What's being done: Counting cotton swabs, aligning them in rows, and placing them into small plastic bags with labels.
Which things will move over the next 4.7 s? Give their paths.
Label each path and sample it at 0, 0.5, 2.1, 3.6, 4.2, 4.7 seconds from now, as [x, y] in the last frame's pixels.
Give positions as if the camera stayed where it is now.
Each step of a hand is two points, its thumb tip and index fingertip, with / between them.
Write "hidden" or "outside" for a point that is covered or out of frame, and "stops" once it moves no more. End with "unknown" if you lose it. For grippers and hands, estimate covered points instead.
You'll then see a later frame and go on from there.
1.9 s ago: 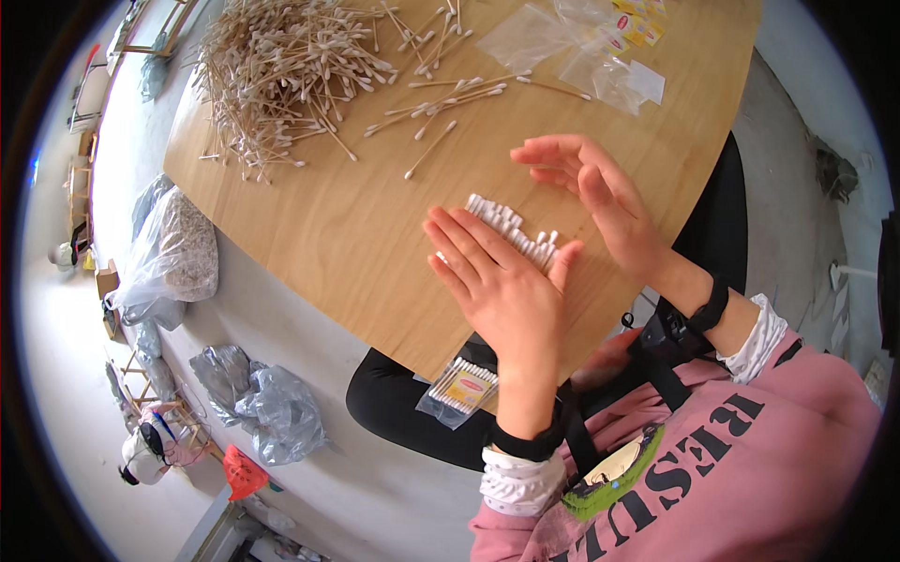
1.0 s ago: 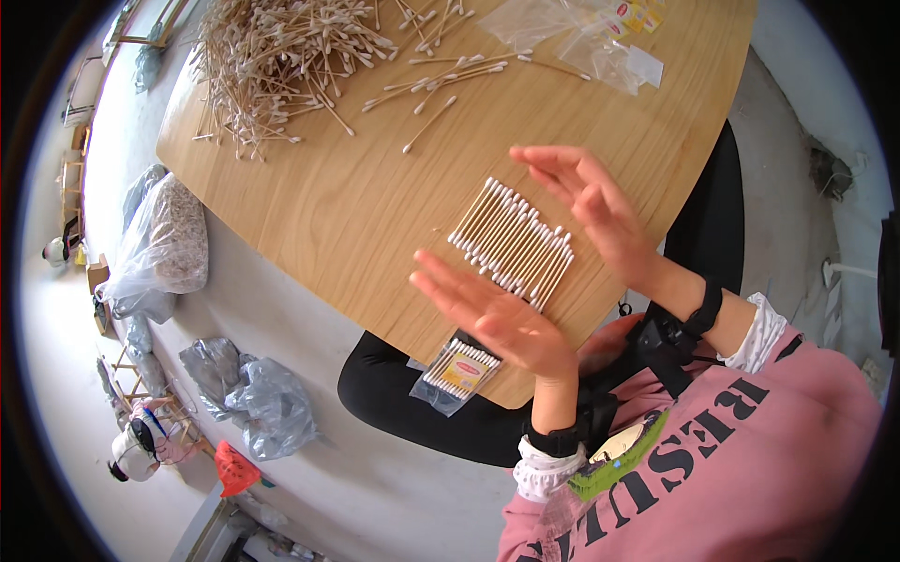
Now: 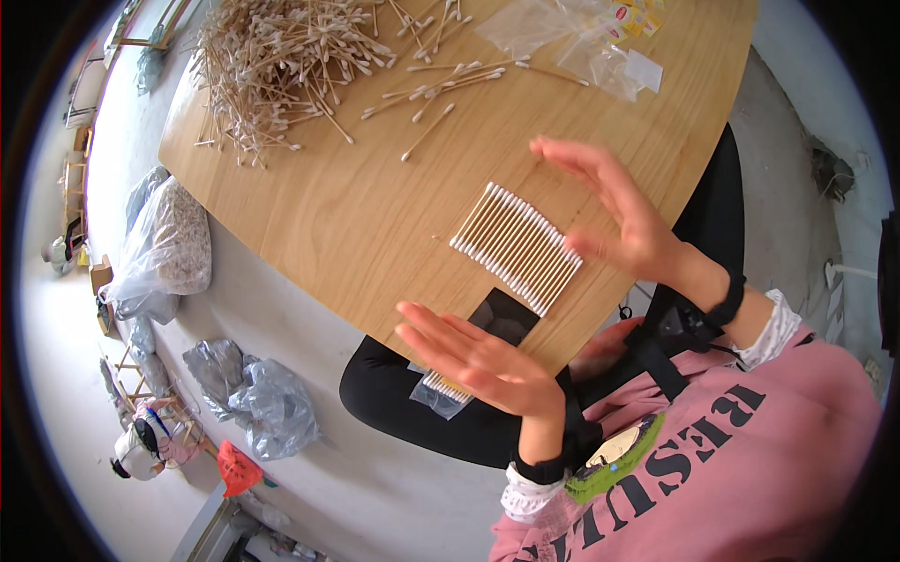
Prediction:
row of cotton swabs: [516, 247] [516, 247] [531, 239] [524, 224] [494, 236] [494, 236]
left hand: [453, 381]/[397, 323] [495, 351]/[434, 303] [457, 309]/[417, 246] [601, 253]/[483, 196] [528, 297]/[415, 264] [453, 344]/[403, 287]
right hand: [564, 246]/[546, 151] [562, 296]/[546, 189] [578, 191]/[495, 146] [619, 206]/[586, 144] [613, 219]/[569, 158] [585, 225]/[530, 165]

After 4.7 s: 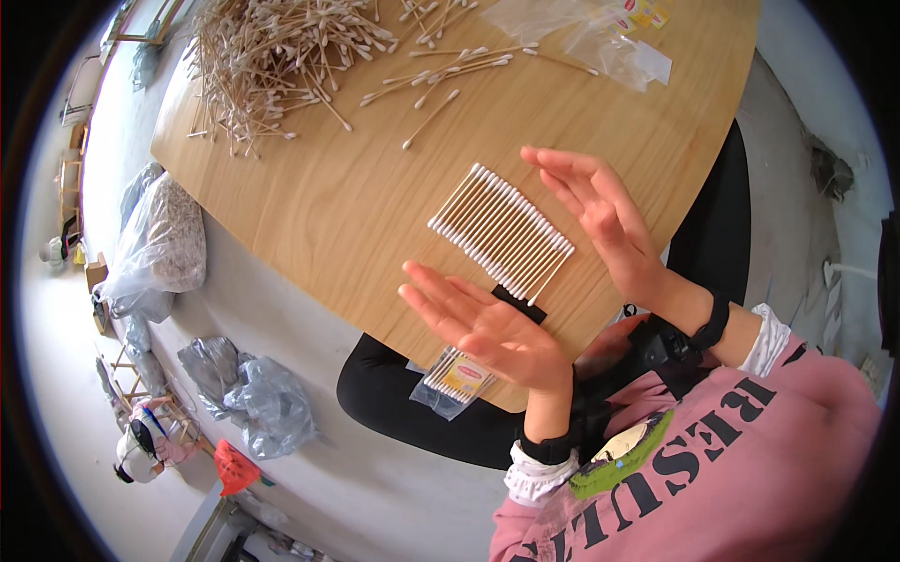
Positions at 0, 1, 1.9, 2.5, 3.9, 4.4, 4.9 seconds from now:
row of cotton swabs: [502, 232] [502, 232] [504, 211] [484, 162] [515, 230] stops
left hand: [458, 346]/[402, 285] [477, 345]/[423, 289] [467, 196]/[387, 191] [532, 170]/[451, 153] [408, 266]/[376, 210] [462, 319]/[402, 268] [626, 287]/[529, 250]
right hand: [599, 220]/[538, 157] [545, 282]/[530, 185] [494, 164]/[465, 122] [519, 78]/[467, 87] [537, 115]/[463, 118] [609, 175]/[517, 142] [613, 189]/[599, 175]

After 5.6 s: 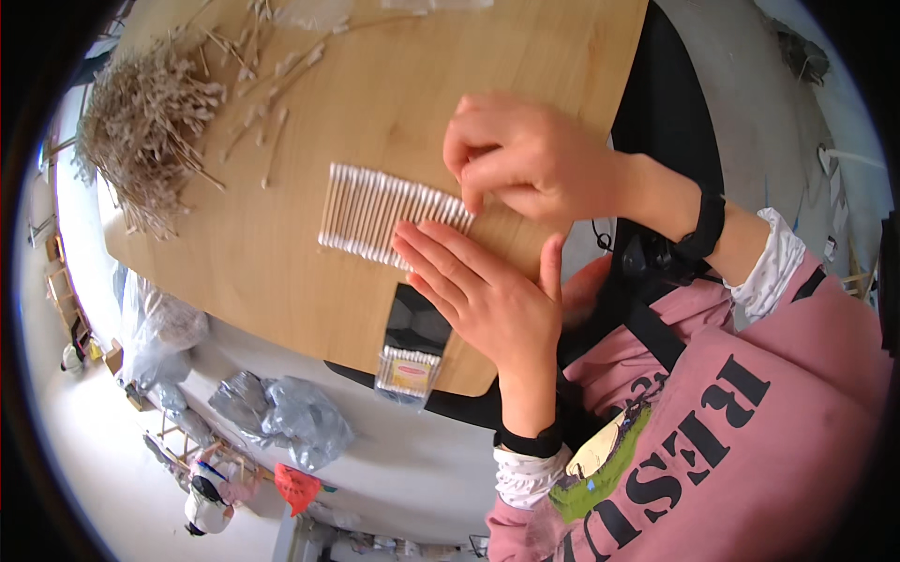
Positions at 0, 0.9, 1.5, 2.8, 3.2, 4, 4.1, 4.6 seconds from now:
row of cotton swabs: [391, 218] [385, 203] hidden [372, 227] [385, 207] [379, 204] stops
left hand: [560, 229]/[421, 218] [570, 216]/[438, 207] unknown
right hand: [486, 186]/[497, 196] [503, 167]/[501, 189] [497, 158]/[485, 186] [445, 177]/[392, 129] [495, 151]/[474, 174] [499, 166]/[482, 187] [497, 165]/[480, 187] [488, 168]/[474, 186]

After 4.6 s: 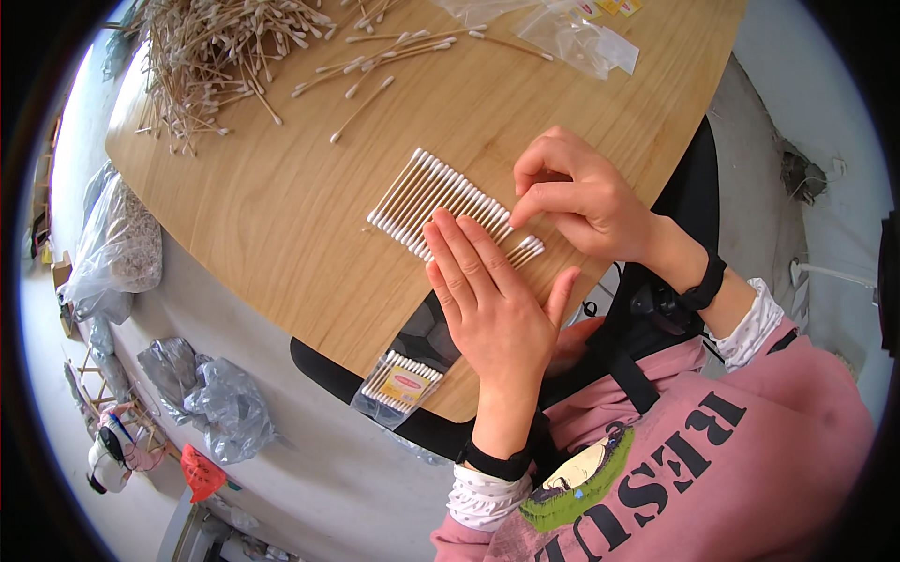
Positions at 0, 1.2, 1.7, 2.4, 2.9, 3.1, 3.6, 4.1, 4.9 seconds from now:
row of cotton swabs: [433, 205] hidden hidden [414, 201] [381, 161] stops
small batch of cotton swabs: hidden hidden hidden [515, 244] [482, 275] [463, 284] [435, 313] [432, 313] [415, 350]
small labeled plastic bag of swabs: [398, 388] [398, 388] [398, 388] [398, 388] [398, 388] [398, 388] [398, 388] [398, 388] [408, 366]
right hand: [542, 210]/[530, 221] [518, 189]/[512, 201] [518, 188]/[504, 197] [483, 193]/[481, 192] [472, 193]/[454, 144] [448, 228]/[420, 170] [407, 268]/[365, 232] [407, 265]/[359, 234] [399, 299]/[346, 273]

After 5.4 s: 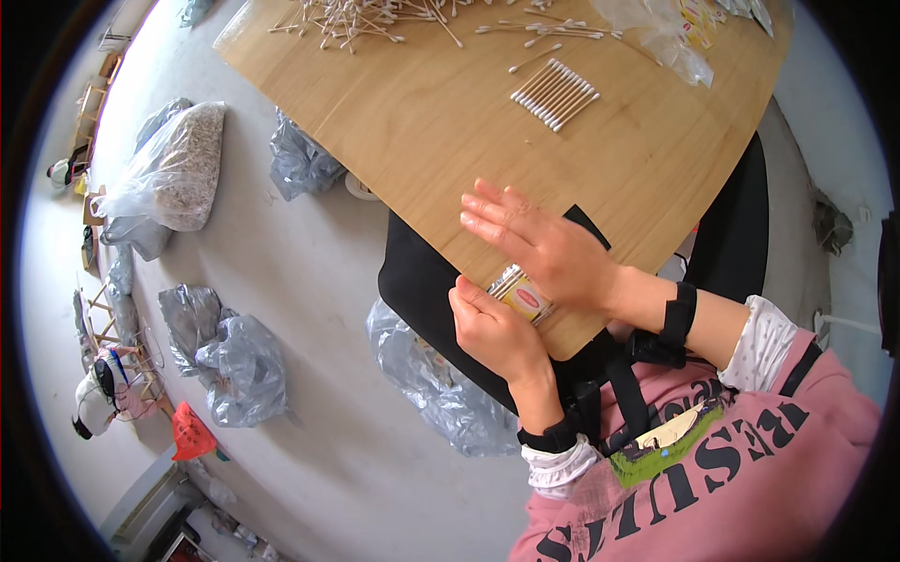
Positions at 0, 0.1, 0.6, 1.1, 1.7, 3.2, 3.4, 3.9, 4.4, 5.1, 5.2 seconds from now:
row of cotton swabs: [554, 96] [554, 96] [554, 96] [544, 102] [559, 119] [586, 160] [595, 152] [592, 176] [616, 177] [603, 177] [599, 183]
small labeled plastic bag of swabs: [517, 298] [493, 288] [513, 300] [521, 299] stops
single cotton swab: [534, 56] [534, 56] [534, 56] [544, 69] [554, 83] [576, 132] [580, 128] [581, 151] [606, 149] hidden hidden
single cotton swab: hidden hidden hidden hidden hidden [558, 113] [547, 124] [558, 141] [574, 147] hidden hidden
single cotton swab: hidden hidden hidden hidden hidden [558, 135] [561, 132] [565, 143] [580, 150] hidden hidden
left hand: [460, 280]/[485, 290] [462, 276]/[487, 287] [459, 286]/[480, 311] [498, 222]/[450, 205] [632, 151]/[541, 95] [603, 189]/[485, 152] [511, 177]/[458, 136] [649, 214]/[551, 144] [573, 209]/[480, 167] [555, 228]/[486, 180] [544, 233]/[478, 183]
right hand: [497, 263]/[466, 222] [481, 283]/[449, 240] [549, 262]/[500, 206] [576, 115]/[516, 58] [551, 50]/[535, 32] [574, 83]/[556, 76] [595, 74]/[540, 78] [662, 107]/[618, 94] [672, 119]/[612, 100] [674, 153]/[599, 119] unknown

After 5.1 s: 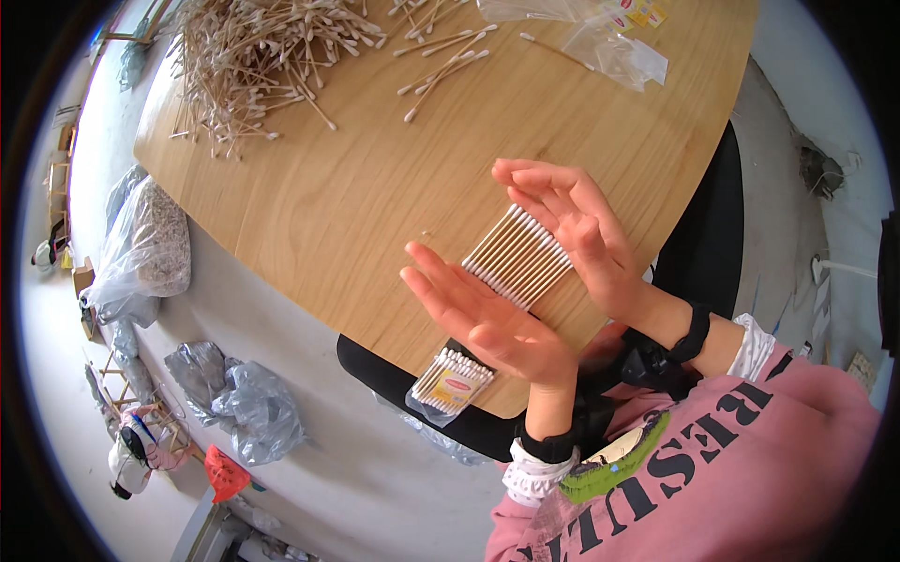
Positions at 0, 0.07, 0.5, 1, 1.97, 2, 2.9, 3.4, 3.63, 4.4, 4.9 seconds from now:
single cotton swab: hidden hidden hidden hidden [519, 264] [520, 264] [766, 161] hidden hidden hidden hidden
left hand: [460, 339]/[402, 270] [450, 345]/[395, 275] [426, 350]/[388, 272] [600, 284]/[509, 241] [635, 310]/[553, 267] [633, 309]/[553, 267] [566, 296]/[469, 240] [428, 361]/[370, 305] [447, 350]/[397, 279] [443, 348]/[404, 259] [614, 276]/[499, 233]

